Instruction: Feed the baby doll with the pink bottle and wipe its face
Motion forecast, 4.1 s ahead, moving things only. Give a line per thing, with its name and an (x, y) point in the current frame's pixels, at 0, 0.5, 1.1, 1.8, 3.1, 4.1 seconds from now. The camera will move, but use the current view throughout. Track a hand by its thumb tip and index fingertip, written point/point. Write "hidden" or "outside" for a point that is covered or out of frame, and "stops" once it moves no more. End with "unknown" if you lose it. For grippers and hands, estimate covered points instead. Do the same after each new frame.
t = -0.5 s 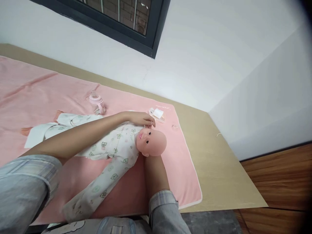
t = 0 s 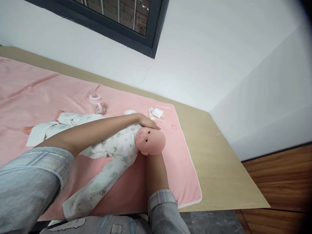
baby doll in white pajamas: (113, 142) (113, 142) (113, 142) (108, 132) stops
small white wipe: (158, 113) (158, 113) (158, 113) (163, 121) (135, 121) (140, 136)
left hand: (159, 130)/(154, 132) (159, 132)/(158, 137) (159, 134)/(156, 138) (149, 116)/(152, 116) (141, 117)/(143, 119) (141, 137)/(139, 139)

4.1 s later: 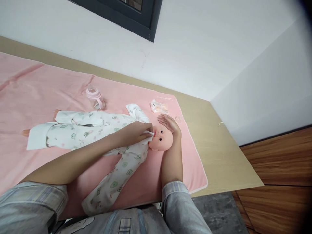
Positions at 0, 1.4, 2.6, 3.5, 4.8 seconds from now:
left hand: (150, 134)/(147, 136) (150, 136)/(149, 138) (149, 129)/(150, 130) (152, 131)/(154, 133) (150, 133)/(151, 136)

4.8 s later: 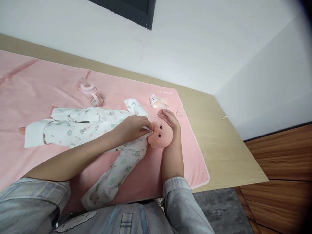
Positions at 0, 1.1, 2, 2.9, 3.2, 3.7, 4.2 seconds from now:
small white wipe: (147, 130) (149, 126) (151, 130) (145, 118) (139, 114) (134, 111) (162, 106)
left hand: (148, 129)/(150, 132) (148, 124)/(150, 126) (150, 128)/(153, 132) (148, 117)/(151, 115) (144, 108)/(146, 105) (140, 106)/(141, 105) (88, 67)/(95, 74)
right hand: (162, 110)/(162, 110) (164, 109)/(161, 108) (162, 110)/(162, 110) (165, 109)/(163, 109) (165, 113)/(158, 110) (150, 115)/(140, 111) (168, 104)/(168, 102)

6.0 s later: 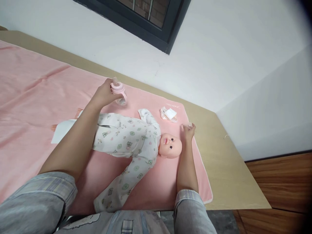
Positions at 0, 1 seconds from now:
pink baby bottle: (119, 93) (163, 117)
left hand: (124, 97)/(117, 84) (161, 124)/(162, 107)

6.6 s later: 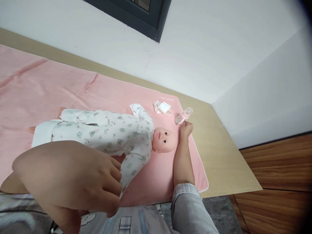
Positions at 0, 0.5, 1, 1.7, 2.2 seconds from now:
pink baby bottle: (183, 117) (182, 117) (183, 117) (184, 107) (147, 111)
clear bottle cap: (189, 112) (189, 112) (189, 112) (195, 101) (156, 105)
left hand: outside/(111, 198) (101, 232)/(102, 219) (103, 233)/(103, 217) (144, 132)/(153, 117) (149, 121)/(152, 103)
right hand: (185, 124)/(184, 122) (185, 114)/(193, 108) (184, 115)/(194, 110) (186, 106)/(202, 96) (145, 119)/(160, 95)

